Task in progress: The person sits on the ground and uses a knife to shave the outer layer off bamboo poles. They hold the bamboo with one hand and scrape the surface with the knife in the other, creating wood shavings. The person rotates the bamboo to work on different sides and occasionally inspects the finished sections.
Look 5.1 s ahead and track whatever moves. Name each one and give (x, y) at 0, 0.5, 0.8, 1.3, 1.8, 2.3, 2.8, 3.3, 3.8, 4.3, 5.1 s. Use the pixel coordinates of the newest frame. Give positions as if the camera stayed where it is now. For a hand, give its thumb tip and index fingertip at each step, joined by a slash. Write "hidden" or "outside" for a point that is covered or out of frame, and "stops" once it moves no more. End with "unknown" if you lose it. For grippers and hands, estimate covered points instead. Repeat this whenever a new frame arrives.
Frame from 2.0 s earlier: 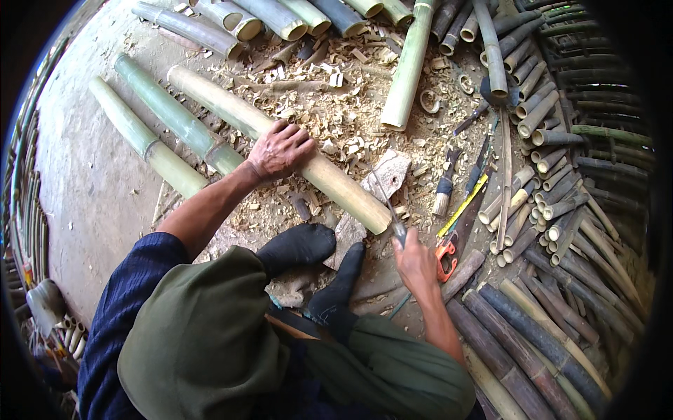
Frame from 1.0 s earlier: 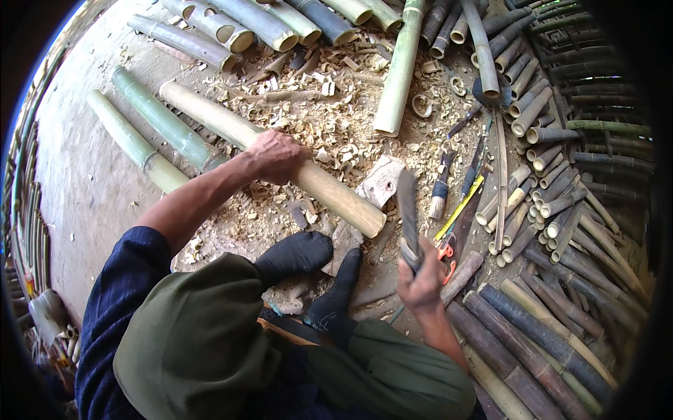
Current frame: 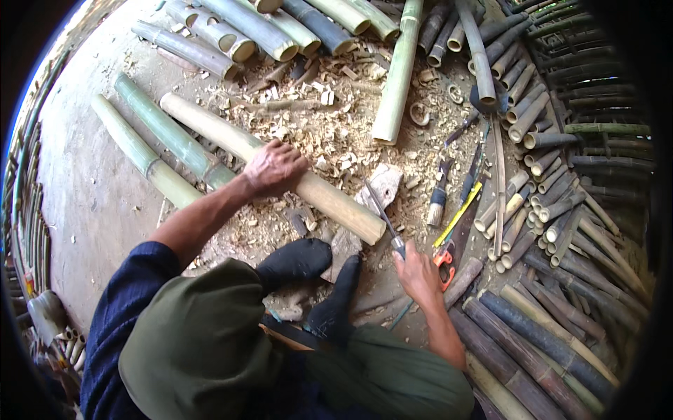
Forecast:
tan-green bamboo pole: (273, 163) (272, 164) (274, 165) (272, 166) (273, 160) (271, 164) (272, 164) (262, 168) stops
long knife with dark handle: (387, 222) (389, 217) (388, 225) (394, 221) (382, 224) (385, 223) (377, 208) (382, 201) (386, 194) (377, 188) (382, 202)
left hand: (290, 177)/(297, 164) (289, 174)/(292, 163) (289, 177)/(296, 162) (280, 181)/(283, 170) (290, 174)/(290, 167) (287, 177)/(286, 167) (289, 174)/(289, 163) (287, 173)/(287, 165) (274, 188)/(288, 163) (282, 184)/(283, 171) (283, 181)/(285, 170)
right hand: (395, 254)/(407, 250) (393, 249)/(405, 248) (390, 255)/(404, 249) (392, 250)/(403, 243) (387, 251)/(399, 242) (387, 251)/(401, 247) (386, 243)/(400, 242) (393, 245)/(404, 239) (397, 245)/(405, 235) (388, 246)/(398, 233) (394, 245)/(405, 239)

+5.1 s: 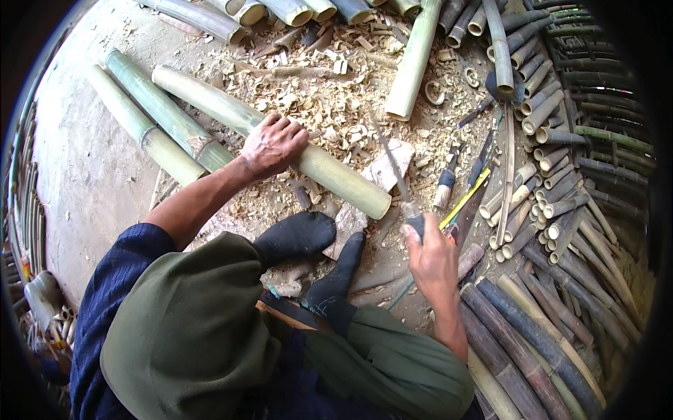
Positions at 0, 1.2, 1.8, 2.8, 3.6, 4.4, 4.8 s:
long knife with dark handle: (401, 183) (393, 193) (409, 163) (432, 172) (423, 166) (395, 197) (439, 226)
left hand: (295, 150)/(299, 138) (301, 154)/(309, 140) (298, 154)/(306, 139) (298, 150)/(304, 137) (300, 154)/(302, 140) (285, 160)/(311, 132) (231, 119)/(240, 107)
right hand: (409, 230)/(420, 224) (403, 229)/(416, 228) (413, 225)/(427, 225) (411, 226)/(424, 226) (412, 233)/(425, 223) (399, 239)/(408, 240) (417, 257)/(416, 259)

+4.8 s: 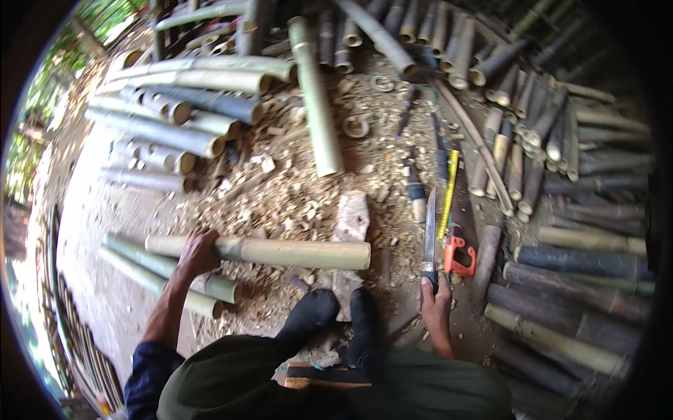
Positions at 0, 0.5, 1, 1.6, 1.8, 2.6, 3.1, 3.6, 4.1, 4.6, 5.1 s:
tan-green bamboo pole: (261, 251) (351, 227) (377, 222) (379, 217) (374, 216) (371, 229) (367, 230) (365, 229) (364, 230) (368, 234) (376, 218)
long knife with dark handle: (430, 239) (475, 233) (427, 230) (387, 216) (366, 232) (413, 199) (393, 214) (362, 233) (375, 198) (415, 194) (362, 234)
left hand: (216, 252)/(217, 240) (328, 258)/(320, 223) (294, 298)/(281, 275) (316, 307)/(301, 282) (314, 307)/(301, 283) (316, 313)/(316, 294) (313, 313)/(313, 295) (313, 313)/(322, 302) (313, 315)/(328, 308) (314, 317)/(327, 311) (316, 312)/(309, 282)
right hand: (425, 279)/(426, 281) (446, 270)/(451, 262) (425, 259)/(421, 261) (401, 234)/(409, 235) (388, 244)/(401, 239) (405, 219)/(414, 222) (394, 233)/(404, 233) (389, 240)/(401, 237) (390, 231)/(403, 229) (418, 212)/(425, 217) (392, 251)/(404, 246)

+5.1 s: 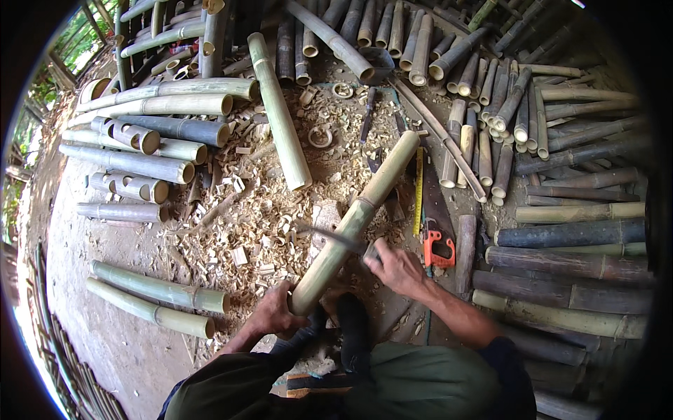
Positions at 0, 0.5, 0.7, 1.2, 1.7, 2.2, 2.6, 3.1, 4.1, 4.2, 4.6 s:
long knife with dark handle: (342, 241) (392, 197) (384, 210) (340, 241) (333, 253) (365, 210) (340, 241) (351, 240) (373, 214) (363, 231) (345, 243)
left hand: (307, 322)/(296, 294) (304, 324)/(307, 308) (302, 323)/(307, 308) (300, 326)/(306, 310) (296, 317)/(279, 293) (296, 316)/(284, 299) (290, 317)/(283, 300) (284, 314)/(269, 288) (280, 305)/(273, 293) (282, 308)/(274, 295) (285, 316)/(273, 298)
right hand: (373, 254)/(385, 248) (390, 223)/(400, 225) (390, 227)/(401, 227) (373, 246)/(385, 242) (365, 264)/(378, 258) (375, 237)/(387, 235) (372, 243)/(384, 238) (376, 249)/(386, 247) (379, 249)/(391, 246) (370, 256)/(382, 251) (379, 249)/(391, 247)

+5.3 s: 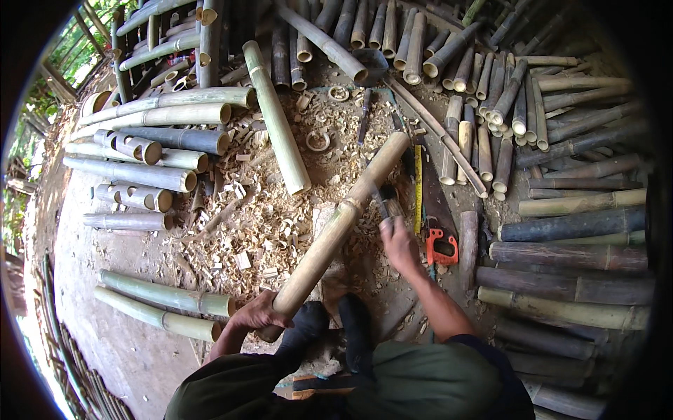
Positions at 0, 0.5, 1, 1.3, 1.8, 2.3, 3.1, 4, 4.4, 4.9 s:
tan-green bamboo pole: (336, 231) (267, 262) (295, 277) (316, 311) (332, 355) (326, 394) outside outside outside (222, 315)
long knife with dark handle: (380, 199) (450, 254) (436, 261) (412, 242) (381, 219) (385, 191) (482, 169) (382, 209) (385, 215) (401, 265)
left hand: (298, 327)/(292, 309) (177, 336)/(165, 314) (124, 229)/(68, 109) (133, 337)/(39, 170) outside/(32, 228) outside/(49, 247) outside/(38, 278) outside/(74, 286) outside/(52, 291) (132, 319)/(86, 262)
right hand: (394, 227)/(402, 227) (428, 289)/(428, 286) (421, 302)/(421, 297) (407, 293)/(408, 286) (386, 266)/(399, 247) (383, 259)/(396, 245) (409, 287)/(424, 265) (388, 263)/(402, 248) (396, 258)/(406, 243) (395, 303)/(401, 300)

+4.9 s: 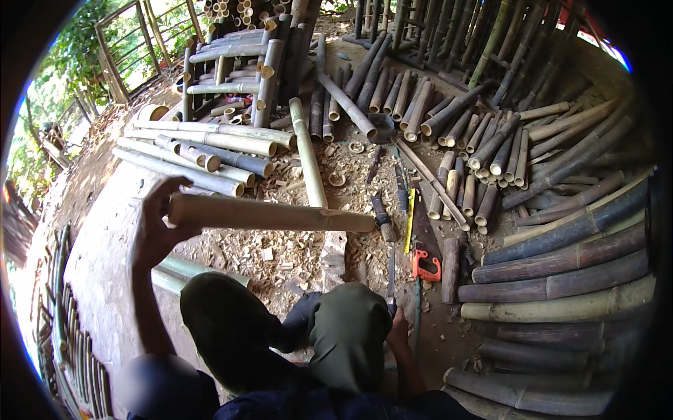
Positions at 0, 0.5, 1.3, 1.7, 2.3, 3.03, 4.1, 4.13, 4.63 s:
tan-green bamboo pole: (271, 216) (311, 258) (313, 146) (313, 146) (313, 146) (322, 153) (323, 143) stops
long knife with dark handle: (391, 279) (393, 290) (395, 304) (396, 308) (399, 307) stops
blue-green bamboo pole: (195, 271) (195, 271) (195, 271) (195, 271) (195, 271) (195, 271) (193, 273) (193, 274) (259, 257)
left hand: (196, 233)/(186, 185) (243, 332)/(236, 317) (331, 216)/(320, 214) (314, 217)/(319, 223) (311, 179)/(307, 178) (334, 202)/(333, 211) (186, 282)/(192, 269) (185, 284)/(192, 269) (256, 272)/(263, 253)
right hand: (383, 311)/(390, 311) (383, 324)/(396, 317) (390, 332)/(406, 328) (390, 332)/(403, 328) (390, 332)/(401, 329) (392, 332)/(407, 329) (394, 333)/(404, 329) stops

